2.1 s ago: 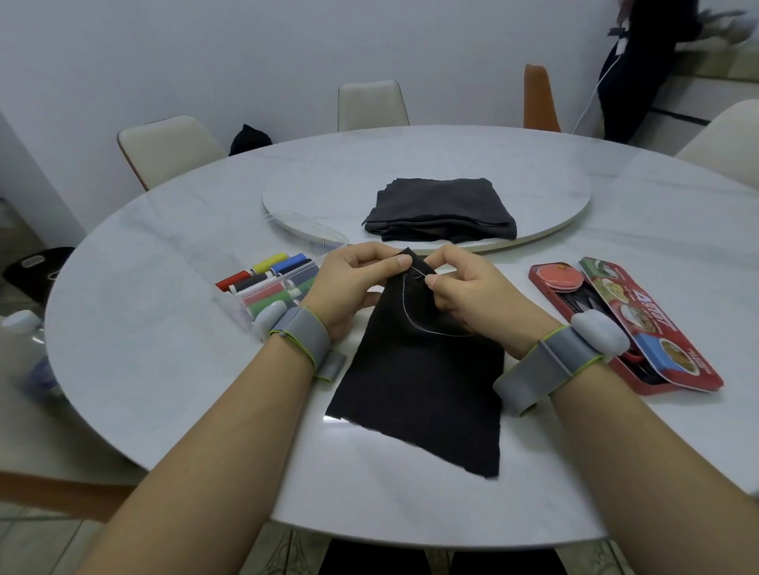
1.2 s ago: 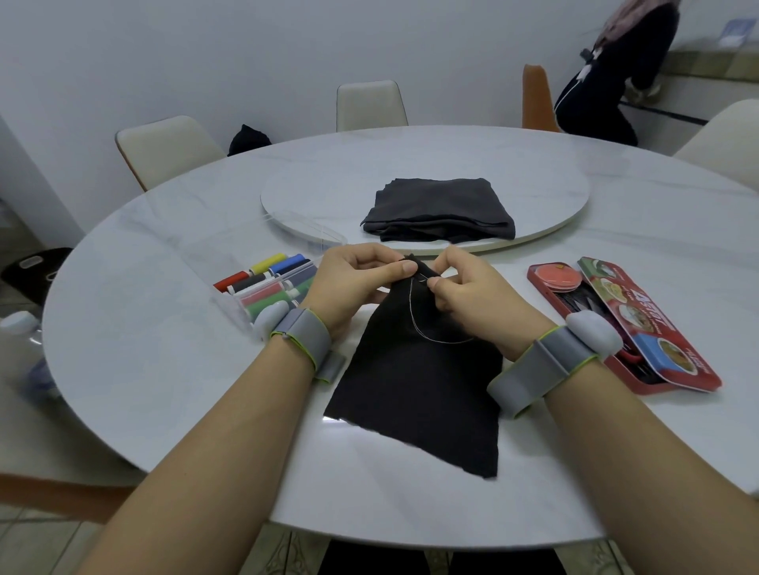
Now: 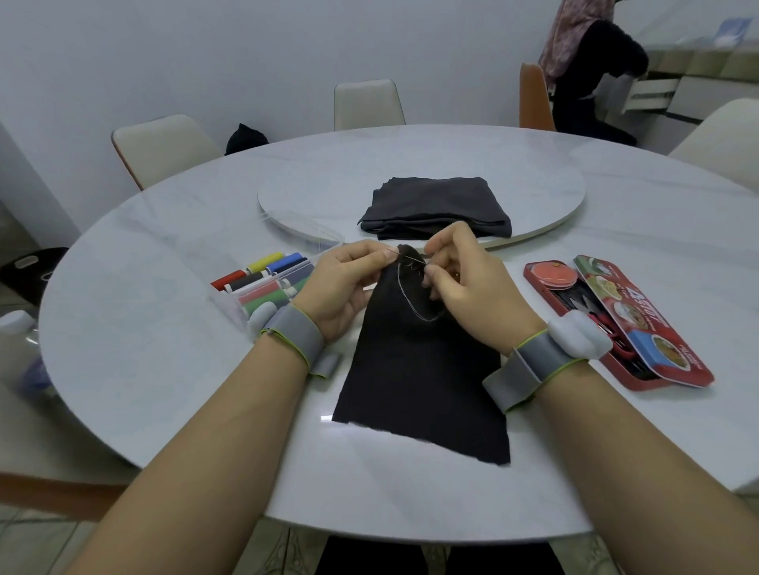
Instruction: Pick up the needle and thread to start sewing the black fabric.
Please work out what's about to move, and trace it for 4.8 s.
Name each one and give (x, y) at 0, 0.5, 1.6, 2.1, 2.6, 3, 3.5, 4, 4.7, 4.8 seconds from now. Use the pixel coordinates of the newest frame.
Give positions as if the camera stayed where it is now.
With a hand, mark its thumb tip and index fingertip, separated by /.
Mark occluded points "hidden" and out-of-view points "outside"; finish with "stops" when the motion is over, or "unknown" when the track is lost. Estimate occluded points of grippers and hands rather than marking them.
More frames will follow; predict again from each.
black fabric piece with white stitching: (421, 368) (422, 372) hidden hidden (408, 380) (415, 373) stops
sewing needle with white thread: (414, 260) (403, 263) hidden hidden (383, 250) (418, 250) (416, 269) (414, 276) stops

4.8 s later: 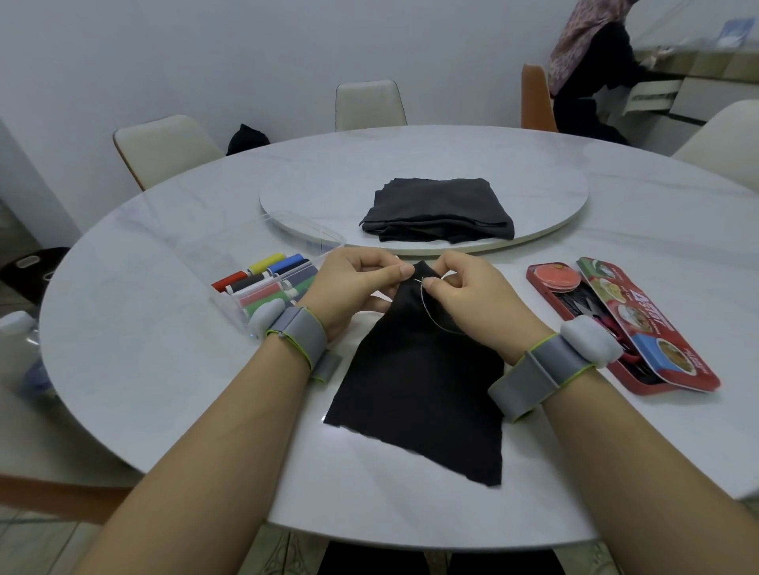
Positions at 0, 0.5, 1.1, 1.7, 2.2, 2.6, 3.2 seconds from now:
sewing needle with white thread: (419, 280) (418, 270) (419, 258) (422, 254) (417, 261) (417, 259) (397, 245)
left hand: (411, 271)/(409, 278) (412, 267)/(415, 276) (410, 271)/(422, 271) (409, 255)/(412, 263) (410, 269)/(421, 266) (417, 271)/(424, 275) (407, 261)/(409, 264)
right hand: (425, 276)/(434, 289) (428, 268)/(432, 274) (430, 256)/(431, 244) (436, 254)/(439, 248) (428, 260)/(431, 253) (433, 261)/(436, 238) (424, 259)/(433, 249)

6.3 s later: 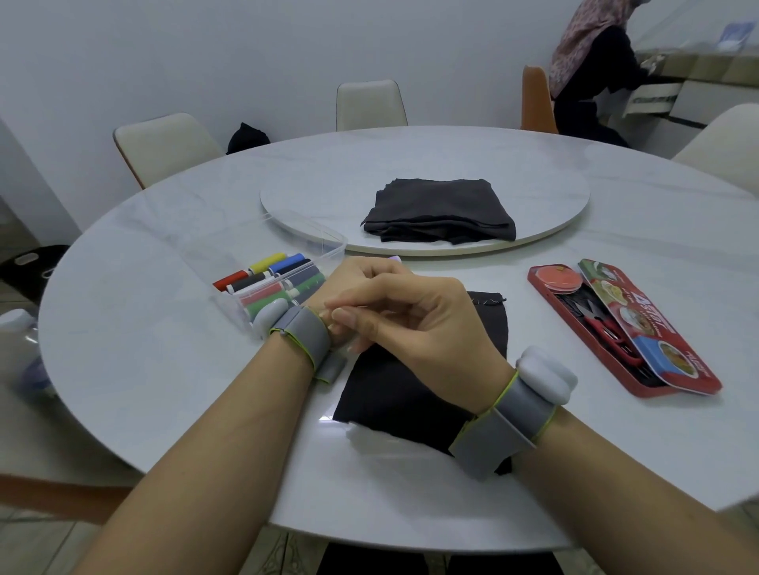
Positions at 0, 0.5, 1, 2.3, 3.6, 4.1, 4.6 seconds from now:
sewing needle with white thread: (330, 312) (299, 366) (397, 250) (484, 211) (418, 272) (418, 273) (419, 267)
right hand: (346, 312)/(336, 303) (316, 359)/(311, 347) (416, 236)/(402, 244) (480, 217)/(471, 213) (438, 276)/(431, 280) stops

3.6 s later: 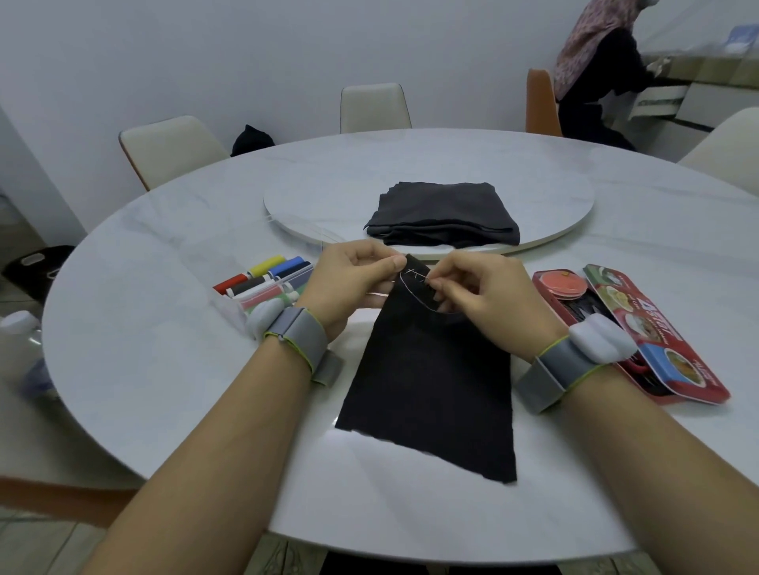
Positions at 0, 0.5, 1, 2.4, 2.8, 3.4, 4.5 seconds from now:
sewing needle with white thread: (420, 276) (419, 278) (421, 272) (421, 271) (427, 273) (413, 276) (384, 285)
left hand: (402, 263)/(404, 267) (406, 262)/(406, 264) (405, 261)/(411, 264) (404, 258)/(414, 255) (417, 278)/(427, 276) (417, 280)/(432, 272) (398, 281)/(415, 282)
right hand: (440, 281)/(432, 285) (436, 281)/(427, 284) (439, 280)/(432, 283) (435, 283)/(428, 282) (434, 277)/(446, 271) (422, 285)/(415, 272) (401, 276)/(391, 282)

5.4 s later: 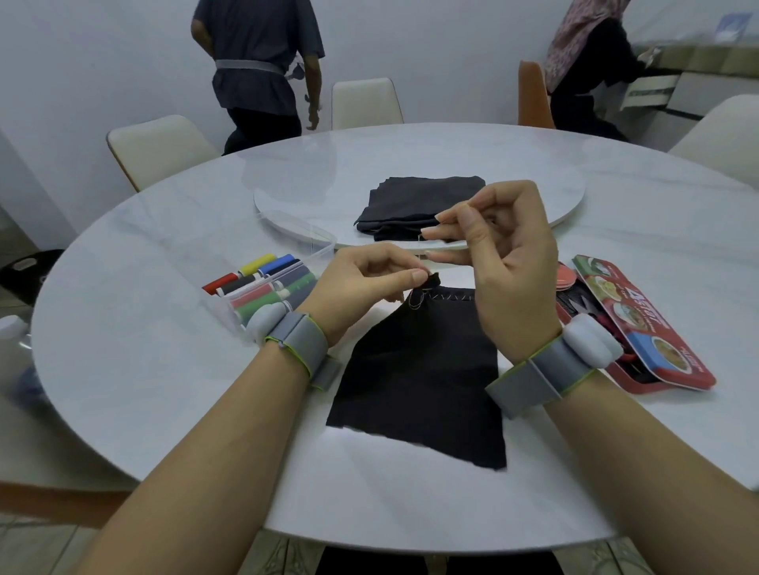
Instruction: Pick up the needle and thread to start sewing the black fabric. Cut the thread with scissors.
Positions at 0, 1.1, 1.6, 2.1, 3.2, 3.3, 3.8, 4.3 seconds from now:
sewing needle with white thread: (457, 213) (517, 182) (511, 185) (498, 192) (443, 238) (437, 244) (434, 235) (434, 237)
left hand: (422, 274)/(422, 271) (398, 273)/(415, 252) (417, 257)/(429, 275) (406, 286)/(415, 285) (422, 255)/(433, 272) (424, 259)/(429, 277) (412, 252)/(419, 269) (411, 252)/(420, 268)
right hand: (469, 206)/(472, 203) (522, 179)/(526, 176) (513, 181)/(514, 178) (499, 187)/(499, 189) (453, 222)/(460, 227) (447, 227)/(453, 236) (591, 301)/(593, 288) (617, 314)/(616, 306)

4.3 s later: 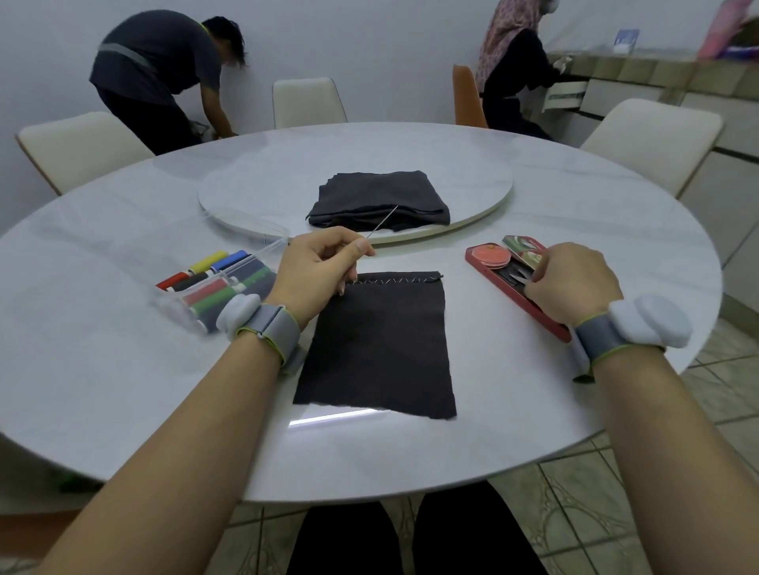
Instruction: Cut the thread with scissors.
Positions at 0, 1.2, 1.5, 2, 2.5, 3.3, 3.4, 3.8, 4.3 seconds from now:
sewing needle with white thread: (382, 223) (282, 154) (269, 152) (285, 154) (313, 213) (324, 232) (325, 232) (322, 232) (319, 234)
red-handled thread snips: (524, 280) (373, 271) (342, 274) (358, 259) (363, 236) stops
left hand: (362, 238)/(371, 253) (288, 187)/(309, 192) (276, 179)/(296, 184) (291, 187)/(307, 193) (307, 210)/(327, 246) (338, 240)/(338, 242) (338, 239)/(338, 241) (336, 242)/(335, 241) (333, 245)/(332, 250)
right hand: (541, 283)/(540, 277) (369, 261)/(373, 266) (327, 283)/(336, 262) (340, 261)/(356, 256) (345, 238)/(364, 244) (349, 239)/(365, 245) (348, 239)/(364, 245) (345, 240)/(362, 239) (346, 242)/(356, 235)

